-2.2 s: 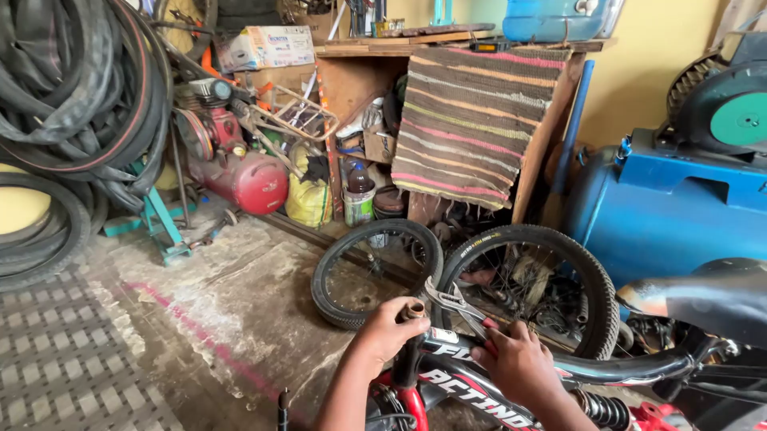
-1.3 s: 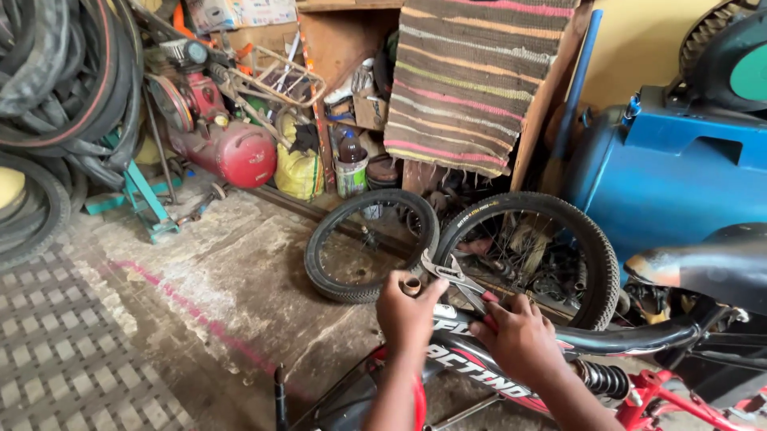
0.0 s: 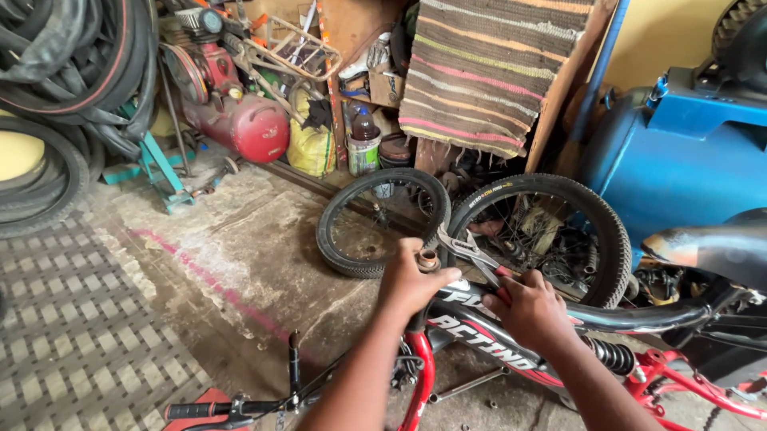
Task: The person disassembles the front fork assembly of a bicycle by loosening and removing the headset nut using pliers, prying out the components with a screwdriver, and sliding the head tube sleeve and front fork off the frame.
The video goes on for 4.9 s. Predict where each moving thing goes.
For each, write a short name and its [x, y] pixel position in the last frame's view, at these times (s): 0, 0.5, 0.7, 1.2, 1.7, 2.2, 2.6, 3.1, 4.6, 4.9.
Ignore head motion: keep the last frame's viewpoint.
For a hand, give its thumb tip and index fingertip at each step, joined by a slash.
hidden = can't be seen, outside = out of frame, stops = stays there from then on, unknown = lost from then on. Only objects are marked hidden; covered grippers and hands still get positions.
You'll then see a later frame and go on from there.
left hand: [457, 272]/[418, 243] [444, 278]/[435, 260] [448, 268]/[424, 254] [455, 269]/[420, 259] [439, 274]/[428, 253] [450, 271]/[420, 258] [445, 270]/[420, 255] [446, 268]/[415, 255] [449, 273]/[413, 251] [448, 273]/[421, 255]

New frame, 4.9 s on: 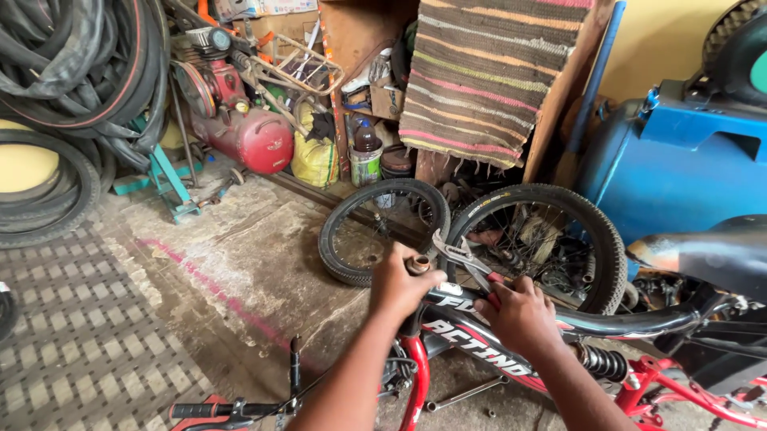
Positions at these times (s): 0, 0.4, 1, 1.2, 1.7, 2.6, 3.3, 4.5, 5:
left hand: [442, 277]/[416, 261] [442, 279]/[415, 258] [446, 280]/[430, 256] [442, 281]/[414, 256] [451, 276]/[412, 245] [436, 274]/[427, 255] [437, 278]/[429, 261] [439, 279]/[428, 258] [436, 280]/[408, 262]

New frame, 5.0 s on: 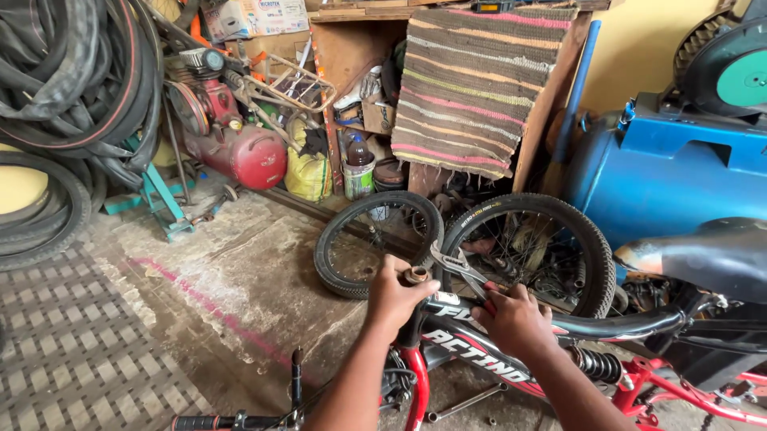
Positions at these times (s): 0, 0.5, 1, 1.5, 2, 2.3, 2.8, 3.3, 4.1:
left hand: [435, 287]/[407, 271] [443, 284]/[409, 265] [435, 286]/[425, 266] [443, 283]/[413, 266] [436, 281]/[407, 265] [434, 283]/[416, 272] [434, 279]/[416, 263] [434, 283]/[408, 269] [431, 276]/[426, 265]

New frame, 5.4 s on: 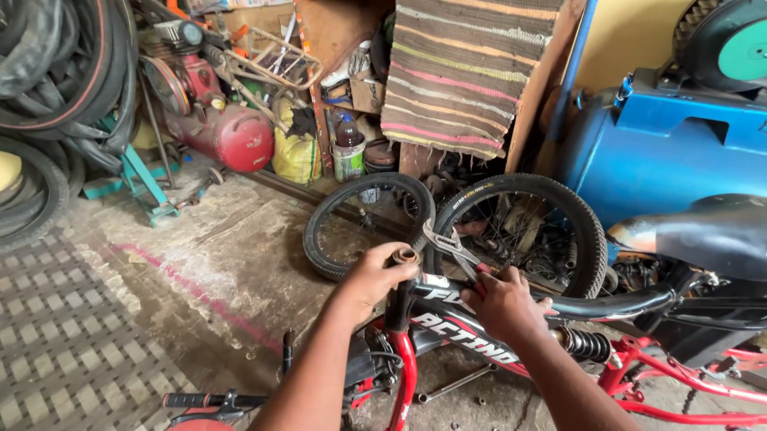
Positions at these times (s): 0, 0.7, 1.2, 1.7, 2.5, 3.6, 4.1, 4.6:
left hand: [419, 269]/[415, 250] [430, 267]/[395, 254] [432, 266]/[396, 247] [435, 275]/[412, 249] [432, 277]/[413, 249] [428, 261]/[393, 244] [436, 256]/[400, 232] [428, 262]/[411, 245]

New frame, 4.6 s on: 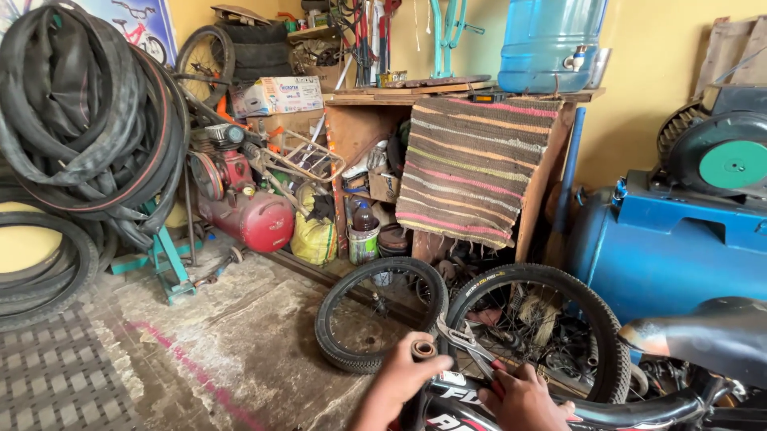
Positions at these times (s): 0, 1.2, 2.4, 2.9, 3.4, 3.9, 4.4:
round metal headset nut: [423, 350] [421, 349] [425, 353] [432, 365] [431, 363] [431, 362] [428, 357]
left hand: [449, 364]/[430, 343] [443, 362]/[415, 342] [437, 374]/[447, 342] [442, 373]/[421, 348] [444, 360]/[441, 342] [428, 362]/[450, 355] [434, 343]/[412, 340]

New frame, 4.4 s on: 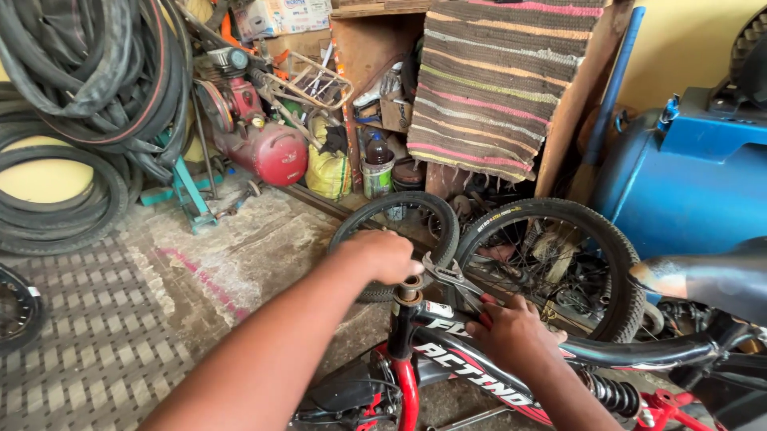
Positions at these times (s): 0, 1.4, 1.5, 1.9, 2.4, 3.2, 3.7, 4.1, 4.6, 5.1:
red-handled slip-joint pliers: [466, 286] [470, 284] [471, 285] [469, 285] [467, 288] [490, 288] [482, 293] [484, 287] [484, 290] [482, 293]
round metal headset nut: [411, 283] [417, 281] [414, 287] [412, 293] [414, 291] [413, 294] [413, 297] [413, 300] [413, 305] [413, 309]
left hand: [417, 269]/[397, 266] [420, 298]/[423, 281] [437, 282]/[411, 270] [431, 293]/[408, 270] [418, 295]/[415, 272] [409, 289]/[412, 272] [422, 299]/[400, 278] [428, 287]/[401, 274] [416, 285]/[407, 279] [423, 301]/[408, 294]
right hand: [468, 325]/[483, 310] [471, 321]/[486, 309] [472, 320]/[486, 313] [466, 322]/[483, 305] [469, 322]/[483, 313] [490, 342]/[506, 314] [487, 333]/[502, 317] [491, 324]/[504, 309] [490, 332]/[505, 309] [495, 338]/[508, 309]

